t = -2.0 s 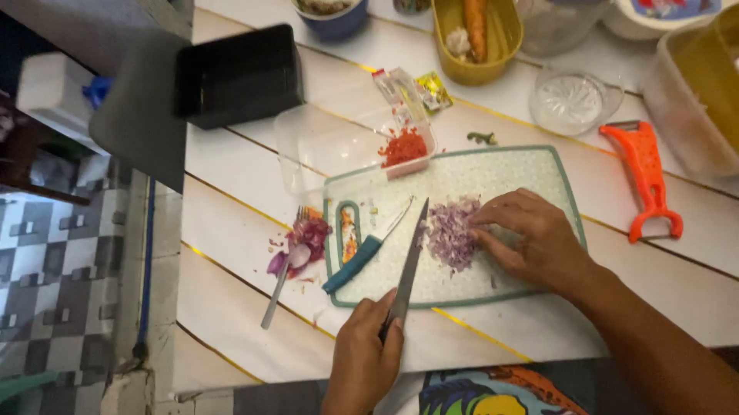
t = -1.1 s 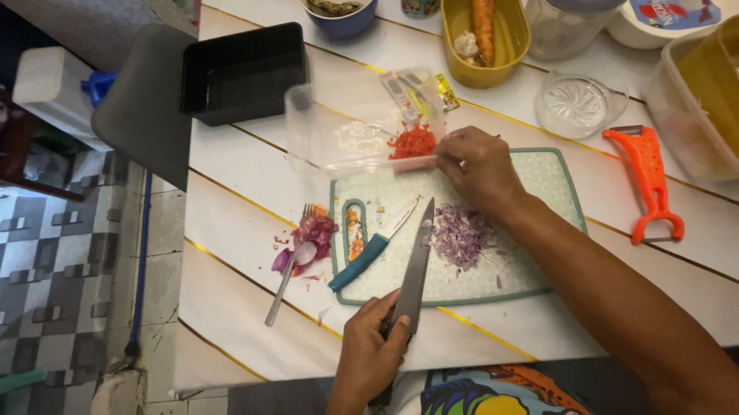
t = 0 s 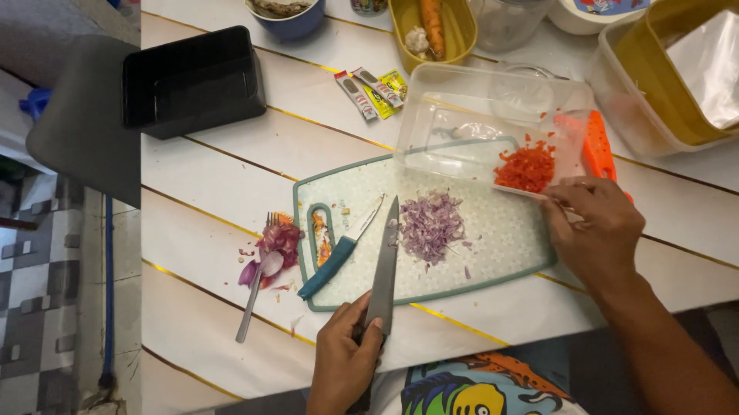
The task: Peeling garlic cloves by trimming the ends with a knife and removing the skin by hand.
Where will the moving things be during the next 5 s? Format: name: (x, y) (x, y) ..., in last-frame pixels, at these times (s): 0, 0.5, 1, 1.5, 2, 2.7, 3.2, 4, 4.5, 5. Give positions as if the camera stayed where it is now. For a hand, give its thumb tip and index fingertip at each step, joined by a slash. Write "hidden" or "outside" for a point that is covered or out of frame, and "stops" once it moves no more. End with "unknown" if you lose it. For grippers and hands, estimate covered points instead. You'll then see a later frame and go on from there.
large black-handled knife: (385, 274) (386, 275) (383, 272) (382, 271) (414, 277) (431, 272) (438, 262) (447, 270) (437, 268) (451, 270)
left hand: (376, 319)/(374, 290) (376, 319)/(376, 288) (376, 320)/(369, 279) (375, 316)/(367, 278) (399, 337)/(399, 289) (412, 334)/(424, 282) (419, 319)/(428, 276) (430, 331)/(440, 279) (419, 324)/(429, 275) (430, 334)/(446, 273)
right hand: (545, 195)/(548, 189) (544, 192)/(551, 188) (468, 280)/(489, 217) (452, 266)/(457, 240) (467, 251)/(468, 247) (470, 252)/(469, 246) (471, 256)/(481, 215) (467, 231)/(470, 231) (483, 237)/(480, 224) (471, 239)/(471, 237)

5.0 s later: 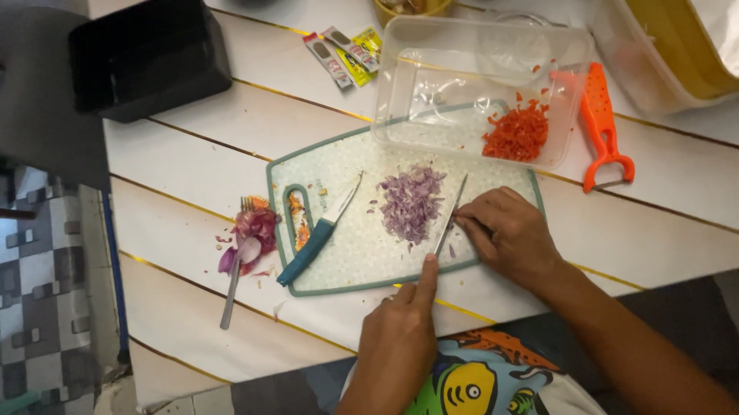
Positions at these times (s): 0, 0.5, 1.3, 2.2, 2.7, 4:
large black-handled knife: (438, 250) (396, 247) (364, 248) (383, 257) (382, 261) (372, 188)
pile of chopped red onion: (411, 203) (411, 203) (405, 203) (397, 204) (397, 206) (408, 106)
left hand: (416, 317)/(431, 255) (376, 309)/(386, 259) (357, 297)/(353, 248) (375, 295)/(372, 248) (372, 303)/(369, 253) (359, 191)/(360, 152)
right hand: (458, 217)/(459, 215) (431, 215)/(434, 210) (404, 247)/(410, 166) (400, 228)/(389, 198) (406, 213)/(392, 197) (435, 153)/(382, 129)

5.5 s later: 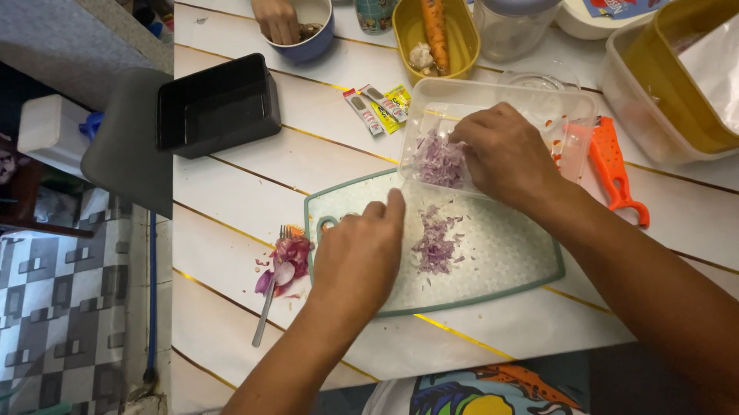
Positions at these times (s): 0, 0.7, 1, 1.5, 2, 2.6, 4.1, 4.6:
large black-handled knife: hidden (402, 198) (392, 197) (373, 267) (389, 279) (392, 276) (408, 246) (408, 221)
left hand: (384, 230)/(394, 199) (384, 225)/(392, 207) (364, 240)/(379, 216) (360, 320)/(359, 281) (381, 323)/(380, 286) (382, 316)/(379, 283) (402, 269)/(400, 230) (399, 234)/(397, 204)
right hand: (466, 146)/(452, 140) (436, 171)/(424, 158) (472, 142)/(452, 139) (466, 211)/(446, 196) (450, 233)/(423, 207) (427, 257)/(415, 240) (432, 178)/(422, 162) (456, 164)/(421, 146)

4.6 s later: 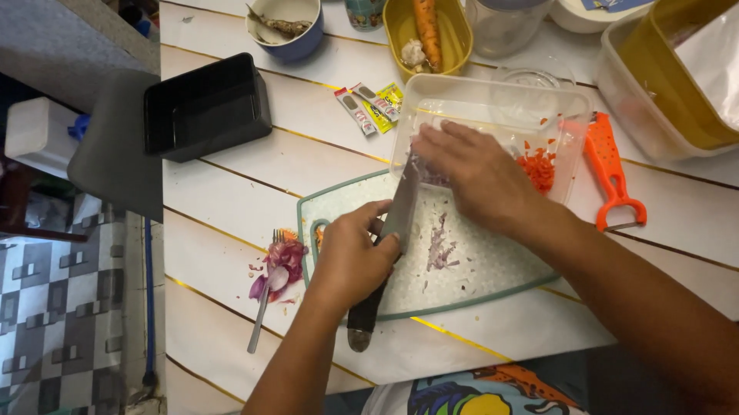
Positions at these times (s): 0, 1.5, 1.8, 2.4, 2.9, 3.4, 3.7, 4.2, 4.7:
large black-handled knife: (398, 221) (386, 276) (389, 303) (381, 296) (395, 284) (383, 281) (392, 289) (412, 292) (412, 295)
left hand: (390, 235)/(387, 204) (372, 309)/(374, 274) (367, 346)/(375, 307) (365, 345)/(364, 309) (384, 333)/(380, 295) (374, 330)/(369, 296) (383, 339)/(379, 303) (400, 341)/(398, 305) (399, 341)/(399, 306)
right hand: (446, 163)/(410, 144) (464, 226)/(437, 203) (471, 256)/(425, 227) (470, 291)/(458, 233) (444, 225)/(438, 197) (416, 293)/(410, 243) (433, 254)/(424, 239) (438, 263)/(430, 238) (435, 251)/(423, 243)

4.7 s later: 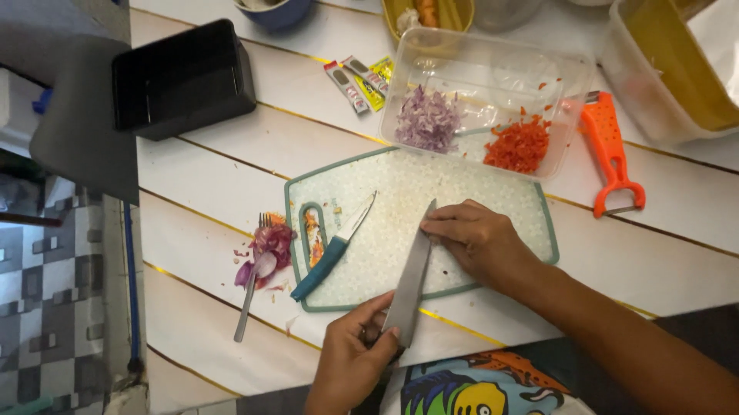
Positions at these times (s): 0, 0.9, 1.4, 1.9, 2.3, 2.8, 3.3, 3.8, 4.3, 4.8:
large black-handled knife: (410, 281) (393, 202) (380, 210) (385, 262) (400, 277) (405, 273) (413, 271) (412, 265) (399, 242) (397, 262)
left hand: (397, 328)/(396, 292) (377, 230)/(374, 197) (365, 252)/(364, 217) (372, 301)/(372, 269) (383, 320)/(386, 285) (390, 322)/(390, 287) (400, 319)/(398, 278) (395, 306)/(401, 269) (378, 272)/(386, 239) (372, 306)/(381, 271)
right hand: (435, 235)/(423, 227) (437, 129)/(409, 122) (446, 112)/(426, 99) (472, 219)/(447, 200) (466, 277)/(465, 223) (462, 233)/(460, 215) (463, 212)/(454, 203) (473, 237)/(445, 227) (489, 226)/(477, 207) (492, 210)/(474, 193)

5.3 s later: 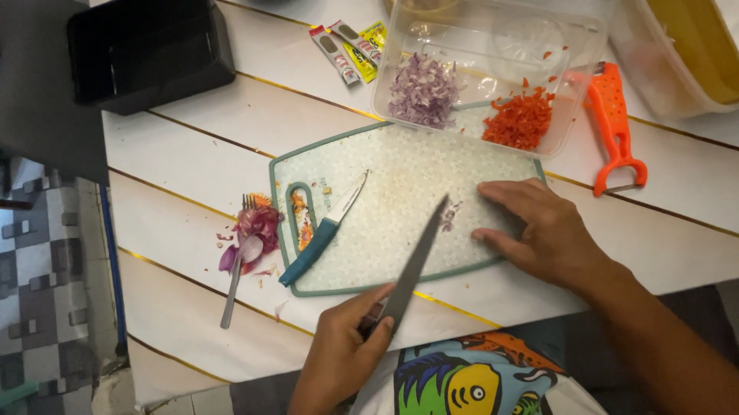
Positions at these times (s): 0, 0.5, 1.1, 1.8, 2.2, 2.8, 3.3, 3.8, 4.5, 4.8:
large black-handled knife: (410, 274) (404, 273) (422, 277) (426, 282) (382, 229) (371, 185) (373, 189) (371, 177) (350, 160) (353, 199)
left hand: (389, 319)/(394, 282) (395, 323)/(389, 285) (405, 326)/(405, 291) (408, 331)/(407, 295) (365, 272)/(361, 227) (364, 203)/(364, 172) (364, 221)/(359, 185) (354, 222)/(361, 179) (329, 181)/(347, 169) (323, 245)/(333, 220)
right hand: (476, 237)/(480, 188) (448, 233)/(447, 197) (454, 225)/(448, 214) (458, 231)/(450, 225) (429, 143)/(413, 146) (431, 113)/(396, 110) (442, 73)/(444, 77) (480, 62)/(449, 51) (428, 93)/(412, 89) (455, 93)/(432, 87)

